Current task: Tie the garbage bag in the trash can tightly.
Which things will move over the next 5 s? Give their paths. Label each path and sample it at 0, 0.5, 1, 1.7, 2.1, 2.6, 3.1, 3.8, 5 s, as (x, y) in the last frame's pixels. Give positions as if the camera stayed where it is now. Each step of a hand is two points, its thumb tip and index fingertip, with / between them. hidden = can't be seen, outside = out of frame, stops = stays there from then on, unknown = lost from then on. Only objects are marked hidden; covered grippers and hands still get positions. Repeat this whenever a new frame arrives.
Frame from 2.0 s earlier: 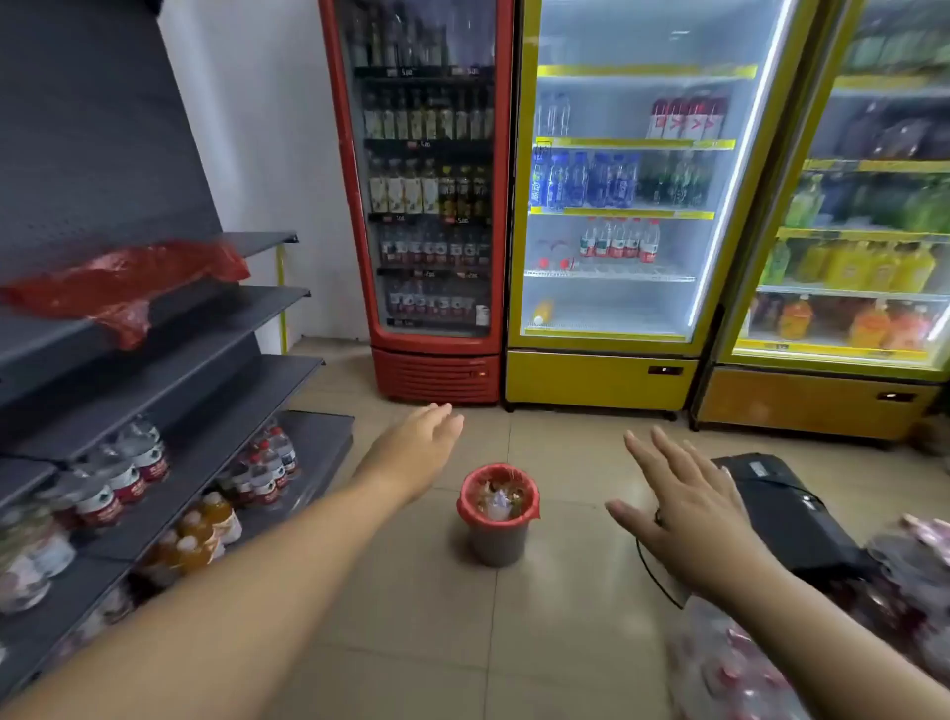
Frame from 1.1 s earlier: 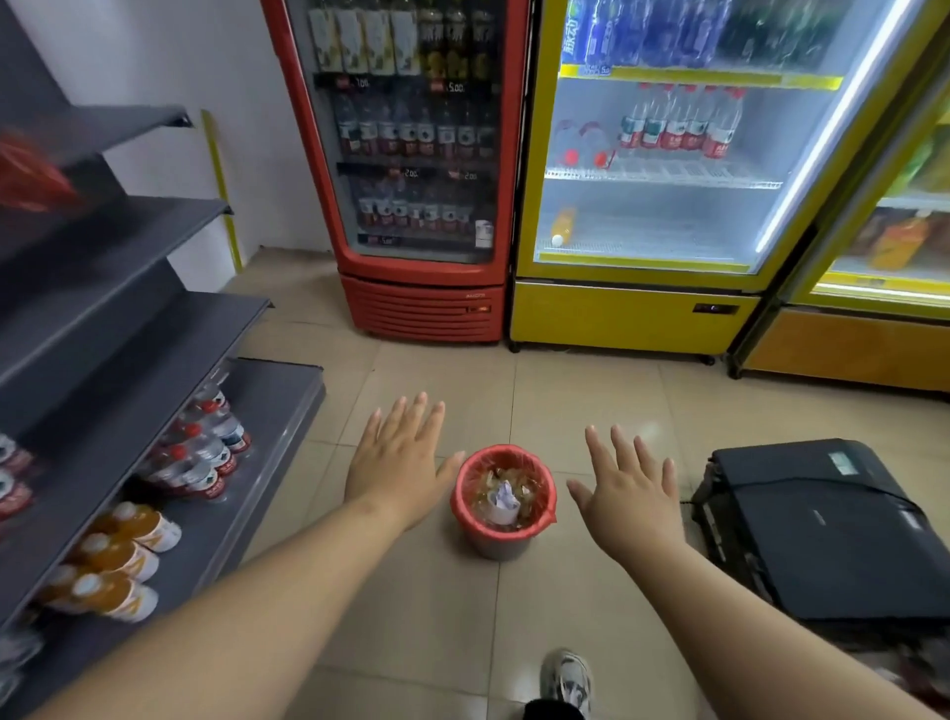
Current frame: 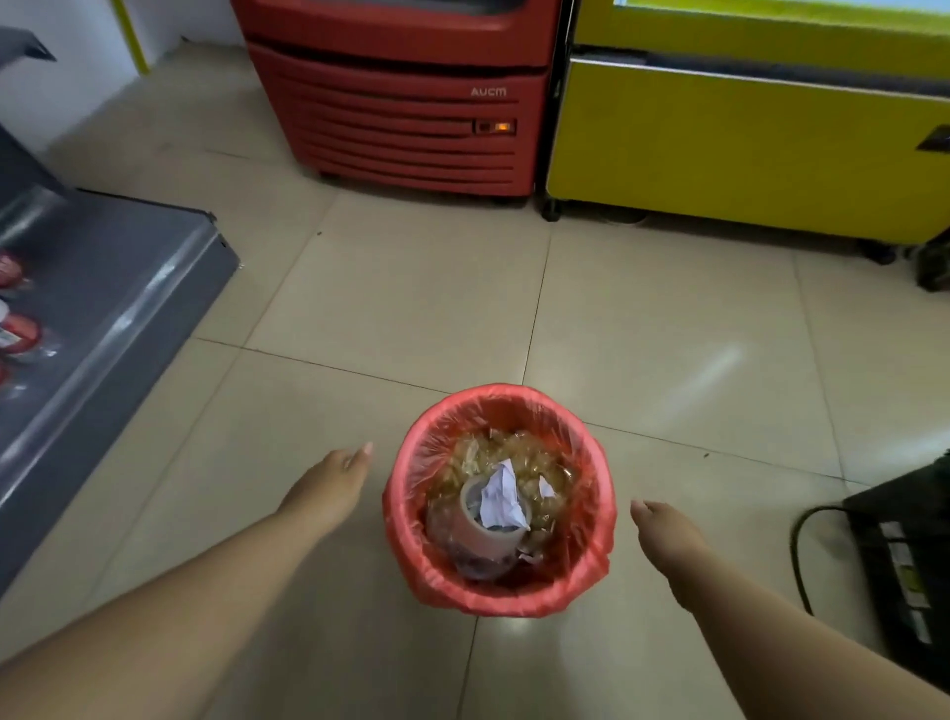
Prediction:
red garbage bag filled with trash: (500, 500) (502, 507) (494, 512) (484, 528) (478, 529) (475, 533) (478, 517) (479, 516) (463, 493)
left hand: (369, 442)/(357, 451) (396, 469)/(402, 494) (385, 470)/(408, 505) (379, 519)/(387, 530) (363, 442)/(357, 453) (417, 426)/(426, 436) (441, 328)/(447, 329) (532, 397)/(553, 400) (476, 346)/(485, 338)
right hand: (633, 502)/(631, 514) (581, 504)/(573, 515) (606, 475)/(613, 481) (576, 478)/(575, 474) (589, 416)/(587, 434) (575, 378)/(577, 405) (570, 302)/(568, 321) (518, 341)/(506, 348) (453, 410)/(461, 399)

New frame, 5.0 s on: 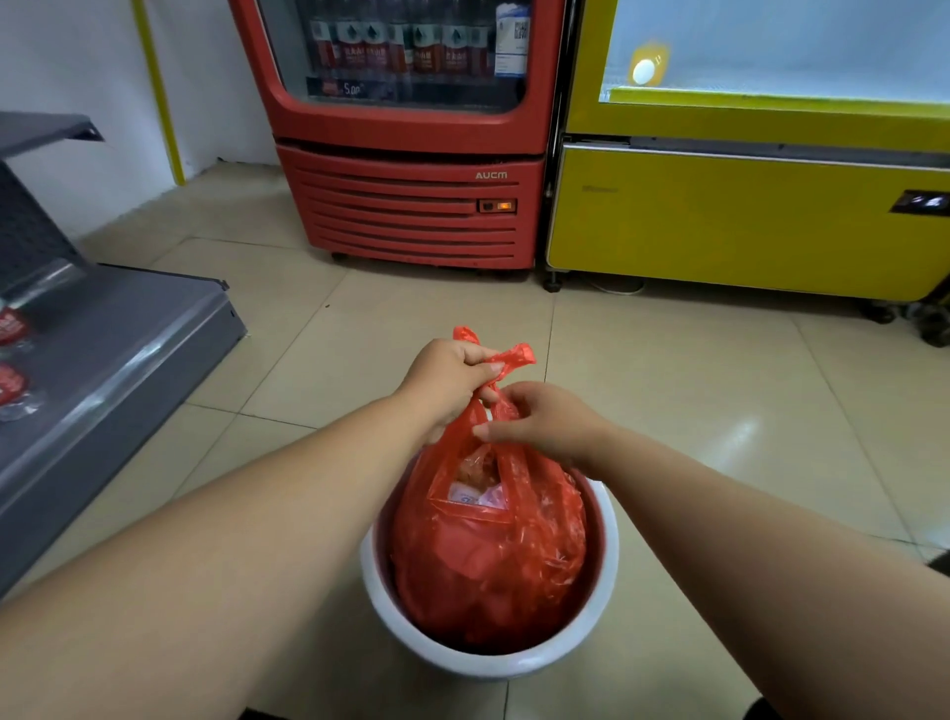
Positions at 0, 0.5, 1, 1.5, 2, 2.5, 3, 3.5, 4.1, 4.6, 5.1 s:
red garbage bag filled with trash: (488, 534) (488, 536) (492, 539) (498, 543) (503, 548) (501, 536) (506, 533) (500, 547) (501, 552) (500, 548) (501, 558)
left hand: (497, 365)/(505, 360) (492, 391)/(494, 409) (464, 422)/(460, 434) (429, 443)/(416, 459) (455, 407)/(455, 376) (413, 417)/(423, 394) (422, 395)/(430, 380) (468, 445)/(463, 419) (544, 456)/(549, 469) (511, 451)/(523, 467) (511, 455)/(511, 459)
right hand: (475, 433)/(482, 423) (509, 422)/(511, 381) (555, 456)/(567, 460) (612, 489)/(636, 506) (577, 395)/(578, 431) (598, 410)/(596, 442) (608, 404)/(609, 432) (571, 431)/(571, 414) (516, 387)/(507, 388) (556, 401)/(552, 414) (504, 494)/(520, 495)

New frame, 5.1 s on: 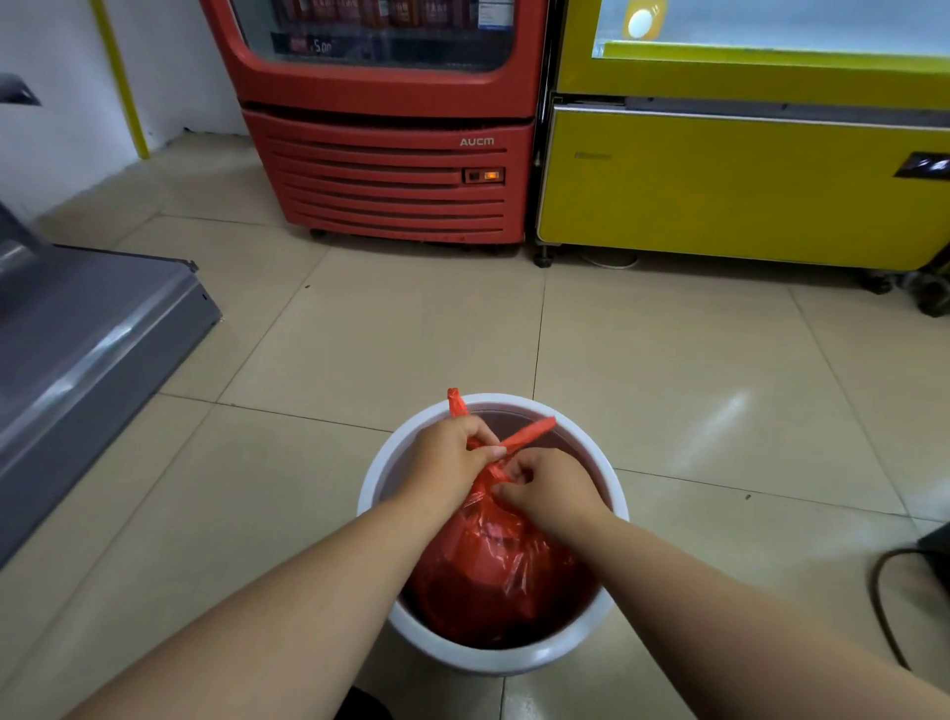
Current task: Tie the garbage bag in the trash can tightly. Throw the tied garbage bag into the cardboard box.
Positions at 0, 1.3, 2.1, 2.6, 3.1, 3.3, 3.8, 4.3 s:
red garbage bag filled with trash: (494, 557) (487, 553) (482, 550) (485, 509) hidden hidden hidden hidden
left hand: (503, 446)/(503, 451) (465, 464)/(461, 469) (397, 451)/(391, 456) (348, 412)/(347, 420) unknown
right hand: (497, 488)/(513, 490) (540, 509)/(536, 518) (495, 503)/(499, 499) (514, 459)/(527, 471) unknown

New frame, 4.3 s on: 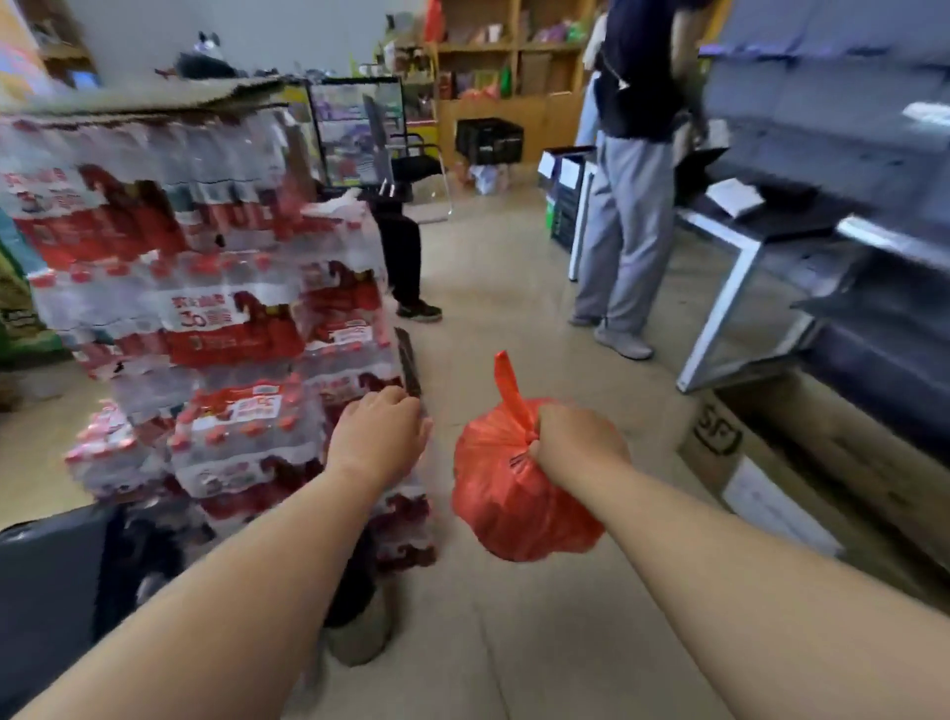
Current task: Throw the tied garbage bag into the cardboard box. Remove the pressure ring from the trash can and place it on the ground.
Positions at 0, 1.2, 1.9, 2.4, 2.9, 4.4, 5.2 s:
red garbage bag filled with trash: (527, 482) outside outside outside hidden hidden hidden
left hand: (429, 418)/(418, 411) (895, 362)/(877, 365) (929, 357)/(912, 360) outside outside unknown
right hand: (537, 437)/(536, 424) outside outside outside outside unknown

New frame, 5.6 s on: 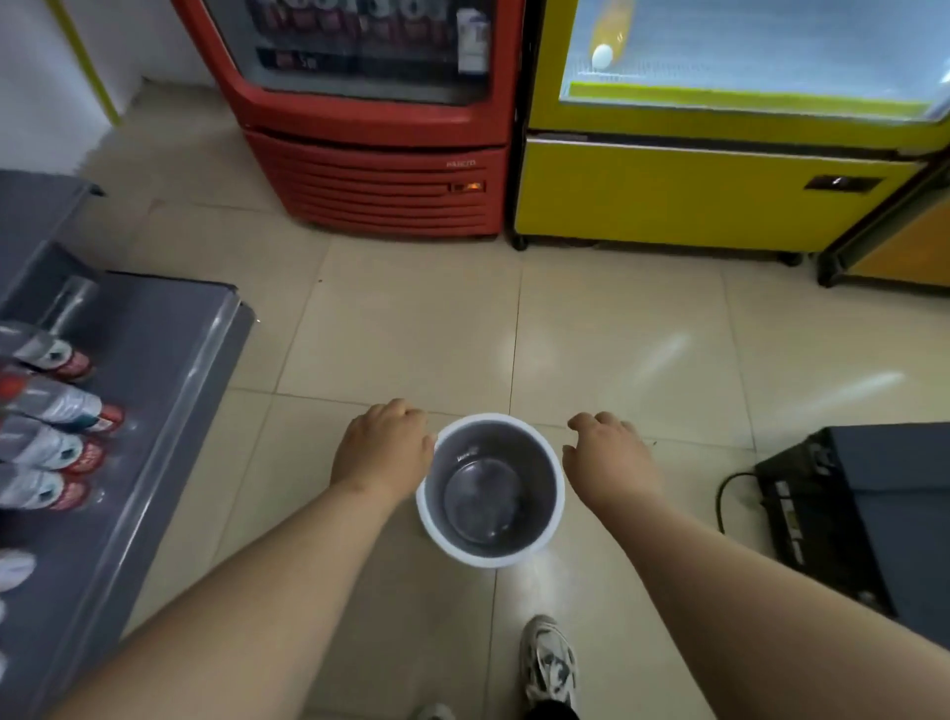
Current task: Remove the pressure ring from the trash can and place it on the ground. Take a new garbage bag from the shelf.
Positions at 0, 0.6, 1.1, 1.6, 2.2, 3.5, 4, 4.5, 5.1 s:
white plastic pressure ring: (490, 490) (491, 496) (495, 490) (540, 464) (672, 480) (606, 517) stops
left hand: (428, 429)/(422, 419) (434, 473)/(419, 467) (419, 471)/(421, 468) (458, 439)/(459, 430) (608, 443)/(595, 431) (564, 441)/(553, 420) (238, 285)/(221, 263) unknown
right hand: (579, 440)/(575, 420) (549, 474)/(567, 474) (564, 471)/(564, 473) (618, 450)/(623, 455) (711, 517)/(718, 532) (643, 495)/(644, 489) (554, 317)/(584, 283) unknown

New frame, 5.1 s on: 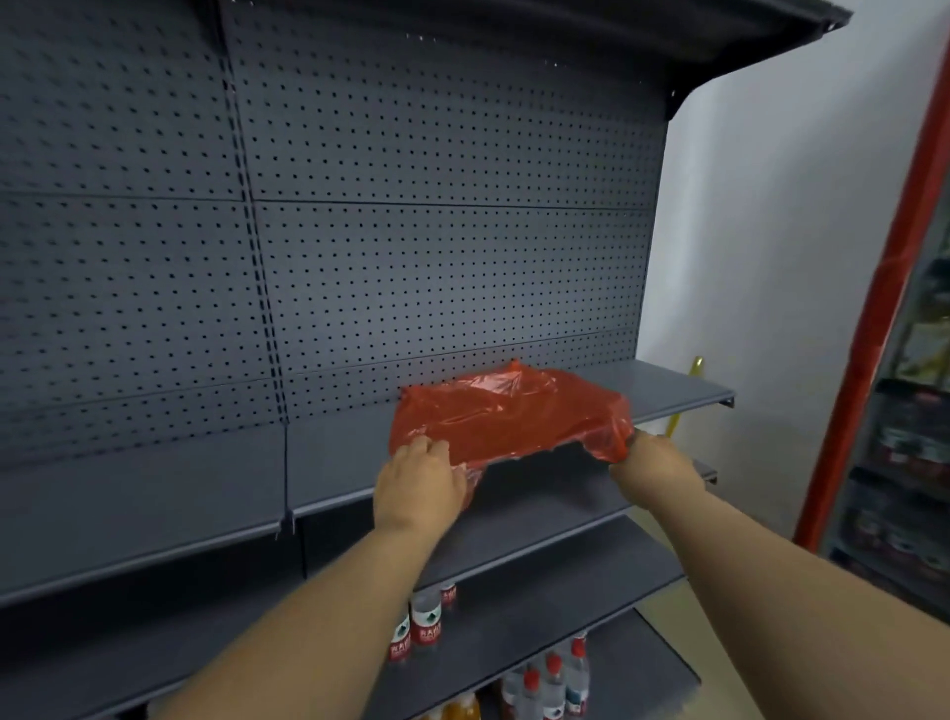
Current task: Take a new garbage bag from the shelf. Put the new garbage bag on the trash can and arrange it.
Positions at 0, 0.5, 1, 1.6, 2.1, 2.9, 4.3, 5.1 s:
empty red plastic bag: (509, 416) (509, 416) (506, 419) (527, 417) (724, 403) outside outside outside
left hand: (459, 461)/(443, 446) (487, 508)/(430, 459) (470, 501)/(441, 471) (472, 449)/(468, 467) (621, 357)/(624, 378) outside outside outside
right hand: (623, 465)/(629, 453) (605, 444)/(625, 429) (584, 428)/(601, 388) (614, 406)/(620, 407) (865, 412)/(861, 421) outside outside outside

